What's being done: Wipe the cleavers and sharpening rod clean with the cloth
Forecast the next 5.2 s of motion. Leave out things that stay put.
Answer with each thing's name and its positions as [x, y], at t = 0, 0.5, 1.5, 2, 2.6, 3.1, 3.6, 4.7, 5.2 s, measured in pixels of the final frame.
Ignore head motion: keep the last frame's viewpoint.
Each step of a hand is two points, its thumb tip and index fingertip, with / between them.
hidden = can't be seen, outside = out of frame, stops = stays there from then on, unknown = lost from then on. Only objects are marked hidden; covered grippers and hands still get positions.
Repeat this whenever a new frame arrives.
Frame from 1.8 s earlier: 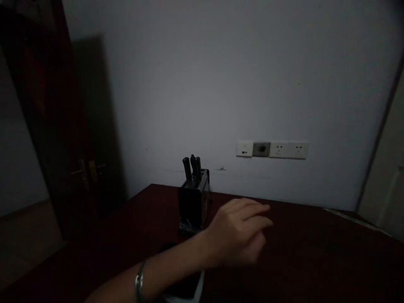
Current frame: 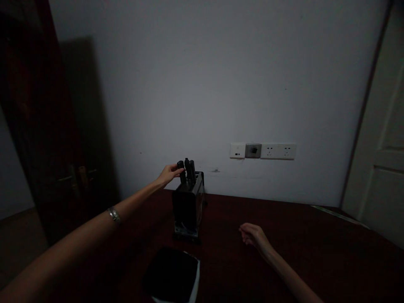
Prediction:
black-handled steel cleaver: [182, 174] [182, 174] [180, 172] [178, 167] [176, 162] [172, 152] [168, 140] [209, 158] [248, 217]
left hand: [185, 169]/[185, 168] [184, 169]/[185, 168] [183, 167]/[184, 166] [181, 157]/[182, 157] [179, 145]/[179, 145] [174, 128]/[174, 131] [170, 112]/[171, 114] [211, 126]/[211, 124] [254, 204]/[252, 197]
right hand: [240, 226]/[241, 231] [241, 226]/[240, 231] [241, 227]/[241, 231] [241, 227]/[241, 231] [242, 227]/[241, 232] [243, 226]/[242, 231] [243, 225]/[243, 230] [280, 198]/[275, 207] [269, 212]/[269, 227]

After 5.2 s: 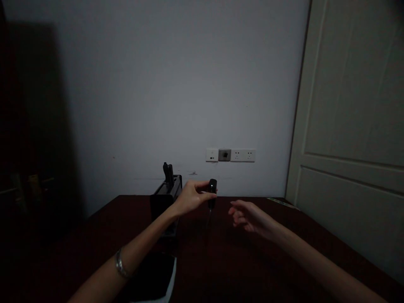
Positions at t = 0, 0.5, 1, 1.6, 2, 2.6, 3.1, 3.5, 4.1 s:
black-handled steel cleaver: [211, 205] [228, 218] [223, 215] [225, 217] [225, 214] [228, 214] [230, 225] [234, 226] [229, 230]
left hand: [217, 196]/[218, 192] [225, 220]/[232, 213] [232, 240]/[241, 232] [235, 251]/[243, 244] [239, 253]/[247, 247] [230, 265]/[243, 253] [169, 280]/[185, 263] [153, 298]/[166, 262] [156, 301]/[165, 265]
right hand: [230, 203]/[230, 214] [230, 208]/[230, 228] [230, 210]/[233, 225] [229, 216]/[236, 231] [228, 215]/[236, 234] [229, 215]/[230, 232] [231, 225]/[232, 243] [237, 228]/[235, 245] [235, 231]/[233, 250]

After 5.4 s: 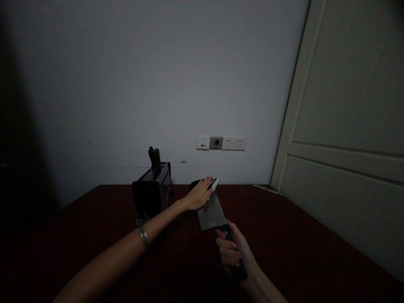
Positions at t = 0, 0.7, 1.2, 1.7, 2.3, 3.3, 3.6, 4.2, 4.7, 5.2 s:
black-handled steel cleaver: [215, 219] [220, 201] [226, 215] [222, 215] [222, 194] [227, 215] [224, 192] [225, 191] [225, 214] [227, 211]
black and white cloth: [205, 187] [220, 215] [217, 199] [214, 188] [224, 209] [219, 193] [226, 210] [224, 207] [213, 185] [221, 202]
left hand: [213, 189]/[214, 179] [229, 229]/[234, 208] [222, 210]/[227, 194] [222, 196]/[223, 183] [233, 228]/[239, 208] [227, 208]/[229, 188] [235, 236]/[240, 209] [227, 230]/[235, 204] [218, 194]/[218, 179] [229, 224]/[233, 199]
right hand: [227, 221]/[225, 237] [234, 218]/[232, 232] [232, 217]/[233, 233] [231, 218]/[232, 234] [238, 217]/[236, 230] [234, 215]/[235, 231] [241, 216]/[247, 238] [239, 213]/[241, 230] [234, 217]/[236, 233] [236, 216]/[238, 233]

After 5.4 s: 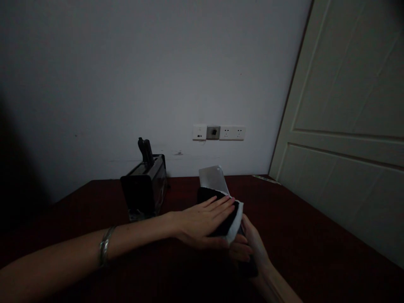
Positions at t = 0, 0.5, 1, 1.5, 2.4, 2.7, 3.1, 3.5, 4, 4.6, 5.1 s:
black-handled steel cleaver: [217, 186] [225, 212] [218, 211] [214, 214] [229, 200] [228, 200] [221, 203] [218, 206] [216, 208] [212, 212] [209, 213]
black and white cloth: [221, 212] [214, 192] [208, 179] [200, 179] [209, 231] [207, 244] [205, 270] stops
left hand: [229, 247]/[237, 207] [221, 210]/[225, 185] [214, 190]/[216, 171] [204, 170]/[208, 174] [216, 229]/[222, 226] unknown
right hand: [237, 213]/[245, 239] [233, 212]/[234, 230] [229, 213]/[232, 233] [225, 216]/[227, 235] [239, 204]/[240, 222] [239, 205]/[238, 222] [232, 207]/[229, 228] [227, 209]/[223, 231] [213, 227]/[216, 230] [201, 236]/[200, 228] [198, 239]/[198, 230]

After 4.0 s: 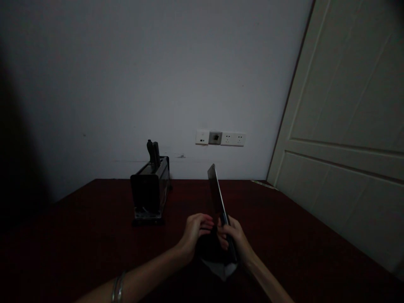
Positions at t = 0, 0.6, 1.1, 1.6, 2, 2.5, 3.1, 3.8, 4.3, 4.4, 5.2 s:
black-handled steel cleaver: [220, 206] [216, 209] [213, 210] [212, 209] [212, 209] [209, 207] [201, 197] [203, 198] [203, 199] [203, 199] [203, 196]
left hand: [206, 219]/[212, 220] [210, 207]/[213, 223] [211, 209]/[214, 230] [215, 212]/[219, 229] [215, 212]/[218, 230] [213, 210]/[218, 224] [206, 200]/[208, 210] [202, 197]/[206, 209] [196, 197]/[204, 210] [195, 197]/[205, 210] [194, 197]/[199, 210]
right hand: [217, 223]/[220, 227] [207, 230]/[205, 224] [204, 232]/[203, 226] [204, 233]/[203, 225] [203, 232]/[202, 224] [202, 229]/[203, 228] [208, 242]/[212, 261] [224, 215]/[228, 242] [226, 213]/[230, 240] [226, 213]/[230, 238] [210, 225]/[217, 224]

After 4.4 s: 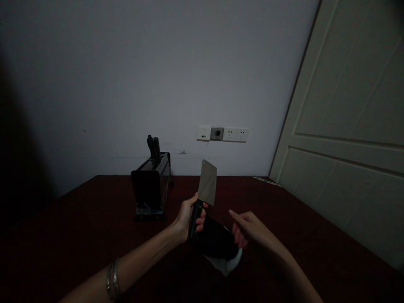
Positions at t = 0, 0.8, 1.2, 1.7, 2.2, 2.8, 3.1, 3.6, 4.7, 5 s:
black-handled steel cleaver: [205, 195] [205, 192] [202, 191] [197, 194] [197, 198] [203, 208] [203, 208] [203, 208] [193, 182] [198, 198]
black and white cloth: [218, 246] [218, 246] [212, 241] [212, 224] [223, 187] [207, 164] [203, 166] [196, 163] [184, 164] [191, 165]
left hand: [196, 193]/[207, 206] [196, 192]/[201, 206] [194, 191]/[197, 205] [192, 195]/[193, 206] [189, 198]/[193, 210] [194, 209]/[199, 221] [195, 210]/[199, 221] [195, 209]/[199, 221] [187, 194]/[190, 206] [192, 199]/[194, 212]
right hand: [229, 209]/[233, 234] [212, 221]/[219, 220] [213, 238]/[215, 226] [214, 216]/[214, 213] [227, 182]/[225, 180] [217, 175]/[214, 170] [213, 179]/[209, 171] [205, 180]/[205, 174] [197, 199]/[186, 194] [203, 186]/[195, 179]

